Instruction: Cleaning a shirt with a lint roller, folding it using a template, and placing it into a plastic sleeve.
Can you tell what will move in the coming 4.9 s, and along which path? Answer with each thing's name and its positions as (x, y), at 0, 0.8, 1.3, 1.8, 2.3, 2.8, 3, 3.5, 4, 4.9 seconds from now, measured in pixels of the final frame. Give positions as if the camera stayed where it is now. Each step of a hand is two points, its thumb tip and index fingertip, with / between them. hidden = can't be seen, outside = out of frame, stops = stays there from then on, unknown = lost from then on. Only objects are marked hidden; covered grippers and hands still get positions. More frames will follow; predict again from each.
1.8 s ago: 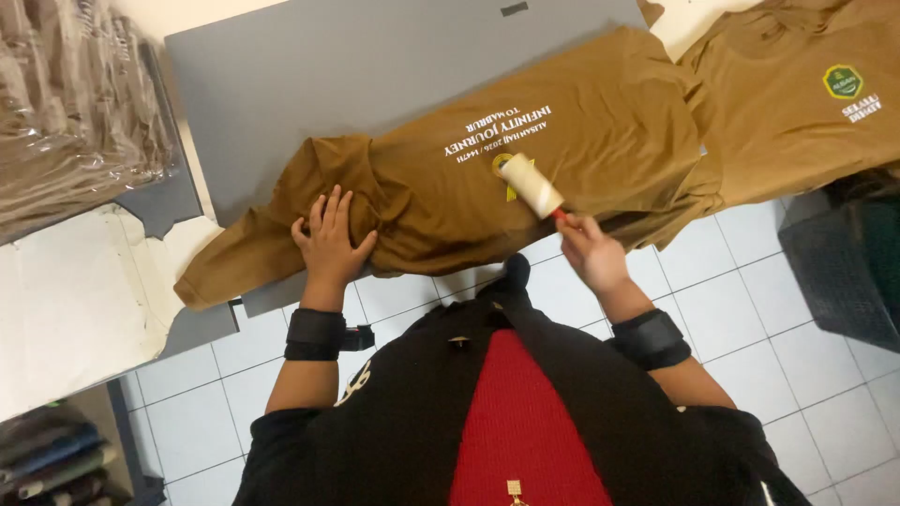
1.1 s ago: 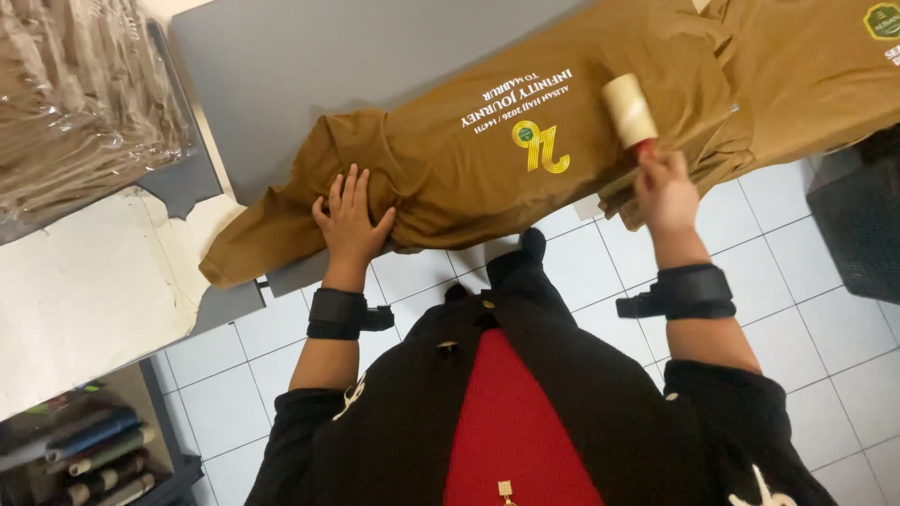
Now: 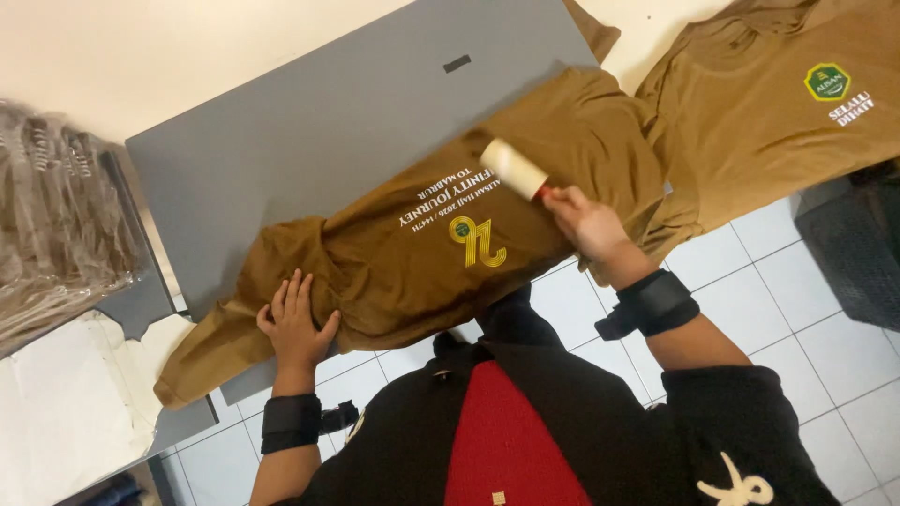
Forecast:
lint roller with red handle: (523, 174) (389, 268) (515, 228) (613, 214) (723, 35) (716, 6) (700, 8) (714, 11) stops
left hand: (337, 315)/(309, 278) (356, 296)/(323, 261) (361, 294)/(328, 261) (368, 297)/(337, 261) (360, 307)/(331, 267) (365, 308)/(337, 267) (368, 308)/(339, 269) (383, 326)/(360, 300) (348, 335)/(347, 318) unknown
right hand: (559, 217)/(546, 201) (430, 298)/(413, 291) (528, 282)/(523, 270) (627, 265)/(628, 253) (750, 43)/(755, 30) outside outside (707, 32)/outside (631, 241)/(619, 240) unknown

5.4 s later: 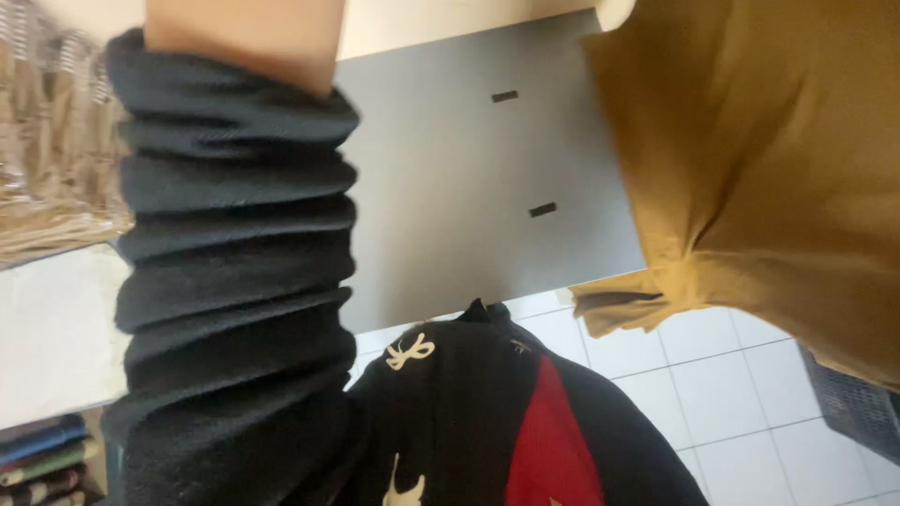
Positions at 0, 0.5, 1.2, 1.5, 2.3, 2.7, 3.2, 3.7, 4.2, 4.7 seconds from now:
brown long-sleeve printed shirt: hidden (542, 157) (465, 188) (442, 191) (457, 208) (486, 212) (491, 171) (498, 145) (499, 154) (505, 137)

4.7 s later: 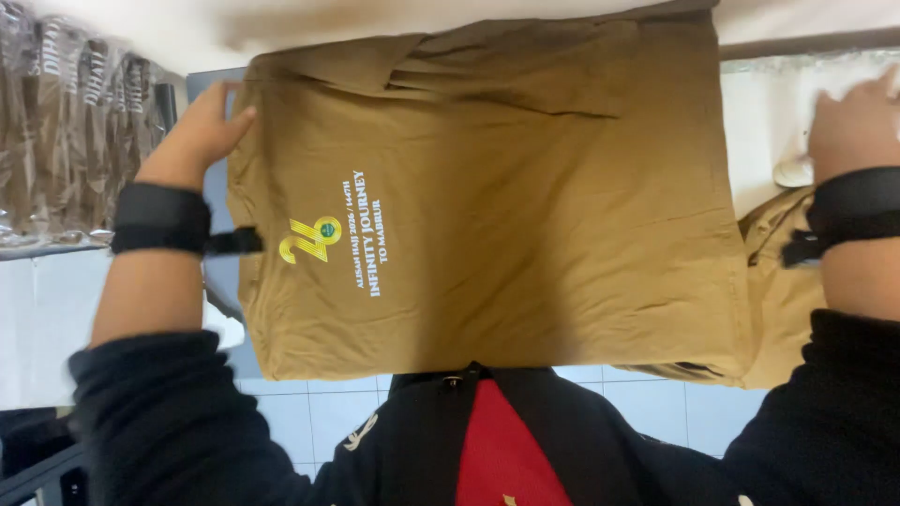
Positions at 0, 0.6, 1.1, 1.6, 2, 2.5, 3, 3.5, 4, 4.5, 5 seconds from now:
lint roller with red handle: (797, 170) (816, 220) (681, 258) (439, 318) (605, 276) (530, 285) (728, 302) (586, 292) (698, 290) (385, 347) (496, 233)
brown long-sleeve printed shirt: (492, 204) (489, 286) stops
left hand: (254, 112)/(235, 83) (302, 238)/(271, 172) (299, 236)/(273, 188) (335, 354)/(313, 316) (347, 358)/(324, 319) (349, 361)/(320, 319) (336, 361)/(307, 318) (333, 335)/(305, 307) (337, 338)/(303, 305) (341, 343)/(298, 305) (323, 354)/(293, 322)
right hand: (749, 135)/(789, 67) (802, 281)/(836, 277) (672, 330)/(691, 326) (467, 383)/(446, 369) (577, 336)/(589, 318) (530, 346)/(532, 329) (699, 340)/(720, 325) (594, 349)/(597, 331) (683, 339)/(695, 322) (437, 379)/(412, 362) (502, 282)/(507, 251)

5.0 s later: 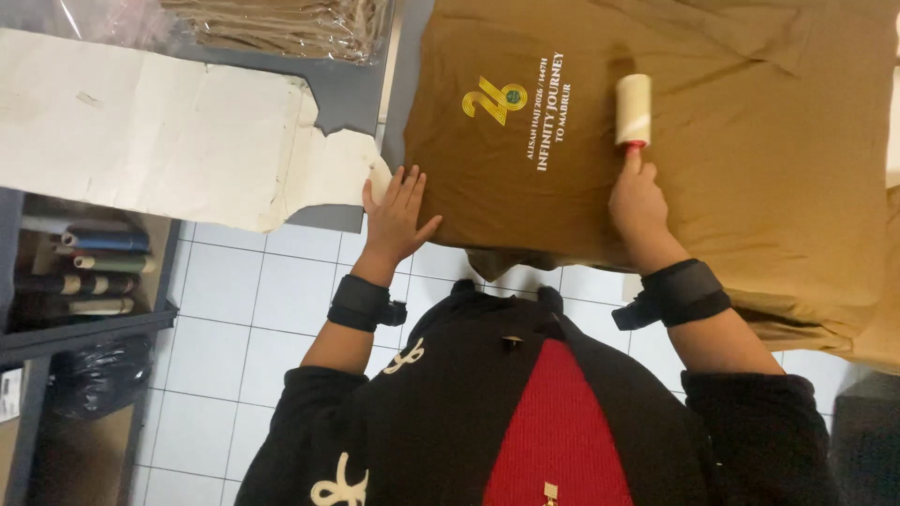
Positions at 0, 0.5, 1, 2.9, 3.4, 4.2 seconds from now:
lint roller with red handle: (634, 122) (533, 121) (570, 136) outside stops
white cardboard folding template: (162, 134) (162, 134) (162, 134) (162, 134) (162, 134) (269, 157)
left hand: (439, 218)/(420, 176) (444, 215)/(431, 176) (443, 217)/(429, 179) (427, 314)/(412, 295) (377, 293)/(359, 272) (328, 236)/(334, 209)
right hand: (624, 180)/(637, 147) (555, 175)/(552, 148) (603, 190)/(595, 163) unknown

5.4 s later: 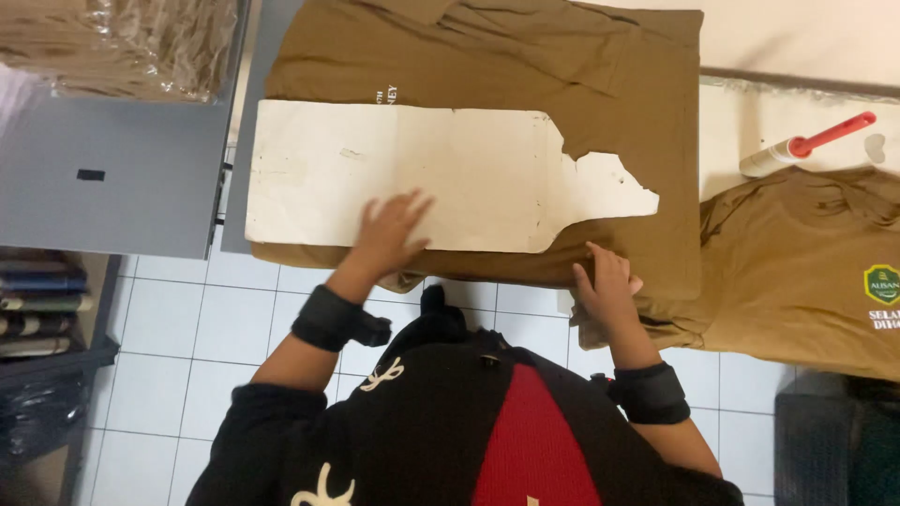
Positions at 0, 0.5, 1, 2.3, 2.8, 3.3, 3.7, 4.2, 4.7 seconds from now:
white cardboard folding template: (436, 179) (445, 198) (480, 169) (479, 156) (479, 170) stops
left hand: (424, 246)/(427, 200) (280, 247)/(252, 246) (308, 209)/(292, 190) (305, 220)/(298, 187) (305, 218)/(292, 185) (305, 221)/(299, 186) (308, 222)/(303, 188) (294, 222)/(276, 191) (315, 303)/(285, 282)
right hand: (578, 268)/(591, 245) (568, 257)/(583, 264) (641, 230)/(645, 231) (590, 244)/(613, 221) (597, 248)/(612, 226) (594, 247)/(609, 220) (594, 246)/(609, 220) (611, 248)/(632, 224) (701, 310)/(719, 308)

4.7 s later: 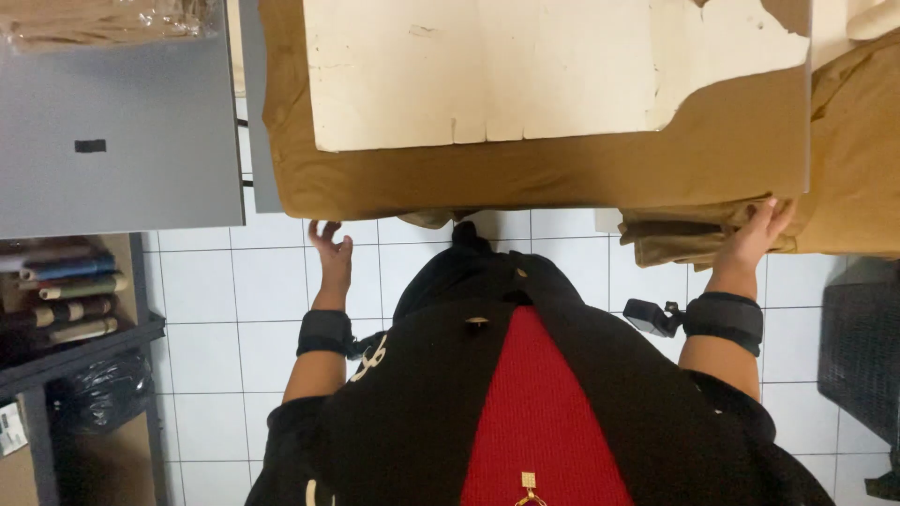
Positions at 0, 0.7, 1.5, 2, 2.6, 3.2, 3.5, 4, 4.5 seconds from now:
brown long-sleeve printed shirt: (534, 98) (528, 131) (535, 171) (539, 92) (528, 94) (488, 139) (496, 110) (493, 90) (542, 62)
left hand: (347, 237)/(313, 219) (374, 206)/(360, 186) (293, 197)/(284, 166) (313, 25)/outside (371, 237)/(340, 191) (375, 183)/(365, 171) (381, 163)/(385, 144) (389, 173)/(384, 123) (381, 168)/(361, 121)
right hand: (774, 198)/(794, 194) (737, 196)/(734, 185) (826, 139)/(850, 111) (743, 80)/(791, 44) (686, 142)/(720, 110) (394, 195)/(382, 163) (517, 13)/outside unknown

